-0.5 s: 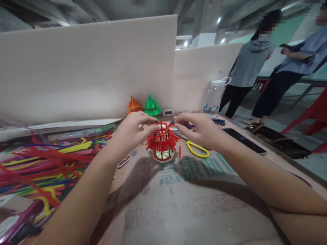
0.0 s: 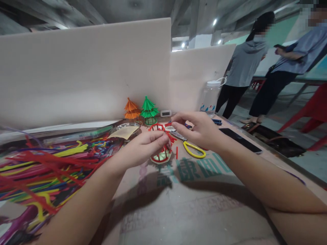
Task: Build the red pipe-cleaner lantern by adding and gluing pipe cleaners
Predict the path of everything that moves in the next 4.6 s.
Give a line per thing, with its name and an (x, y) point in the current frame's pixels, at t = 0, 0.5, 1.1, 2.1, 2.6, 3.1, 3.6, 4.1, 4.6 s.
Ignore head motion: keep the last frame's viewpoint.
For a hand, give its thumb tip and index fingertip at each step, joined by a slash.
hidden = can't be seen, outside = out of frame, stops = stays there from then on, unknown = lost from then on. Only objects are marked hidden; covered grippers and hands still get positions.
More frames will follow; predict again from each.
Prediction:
short red pipe-cleaner piece: (168, 125) (173, 116) (158, 125) (156, 128) (190, 132) (165, 125) (155, 125) (159, 129) (159, 129)
left hand: (172, 136)/(164, 152) (121, 121)/(125, 119) (156, 127)/(157, 128) (153, 124)/(153, 131) (137, 129)/(145, 132) (155, 126)/(156, 127) (154, 127)/(152, 132) (157, 138)/(158, 135) (157, 136)/(158, 137)
right hand: (173, 125)/(172, 128) (176, 115)/(176, 120) (161, 127)/(160, 131) (157, 131)/(160, 134) (190, 128)/(197, 134) (171, 123)/(172, 126) (159, 127)/(159, 128) (163, 130)/(163, 133) (161, 132)/(161, 134)

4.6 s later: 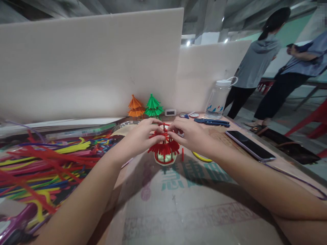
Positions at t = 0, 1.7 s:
left hand: (164, 136)/(165, 137) (144, 124)/(140, 129)

